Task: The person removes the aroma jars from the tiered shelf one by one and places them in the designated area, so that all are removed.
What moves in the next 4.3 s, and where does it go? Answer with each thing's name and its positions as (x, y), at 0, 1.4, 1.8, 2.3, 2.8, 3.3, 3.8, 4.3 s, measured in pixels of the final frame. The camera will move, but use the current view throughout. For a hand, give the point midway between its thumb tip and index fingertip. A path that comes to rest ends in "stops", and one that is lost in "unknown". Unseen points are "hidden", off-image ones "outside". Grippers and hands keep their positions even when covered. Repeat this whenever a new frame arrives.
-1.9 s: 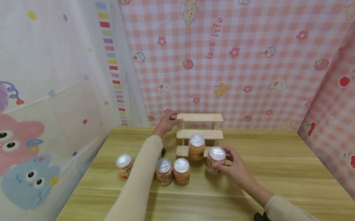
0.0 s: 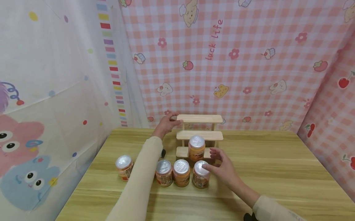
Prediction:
orange aroma jar with silver lid: (196, 149) (196, 148) (199, 147) (208, 145) (218, 149) (225, 157) (225, 166) (223, 171)
right hand: (204, 154) (196, 142) (197, 140) (206, 139) (216, 142) (223, 151) (223, 159) (221, 164)

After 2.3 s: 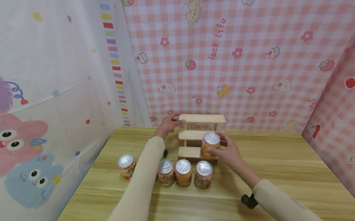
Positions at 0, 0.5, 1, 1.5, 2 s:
orange aroma jar with silver lid: (210, 145) (220, 150) (228, 158) (227, 167) (225, 172)
right hand: (209, 139) (219, 143) (226, 151) (226, 160) (223, 165)

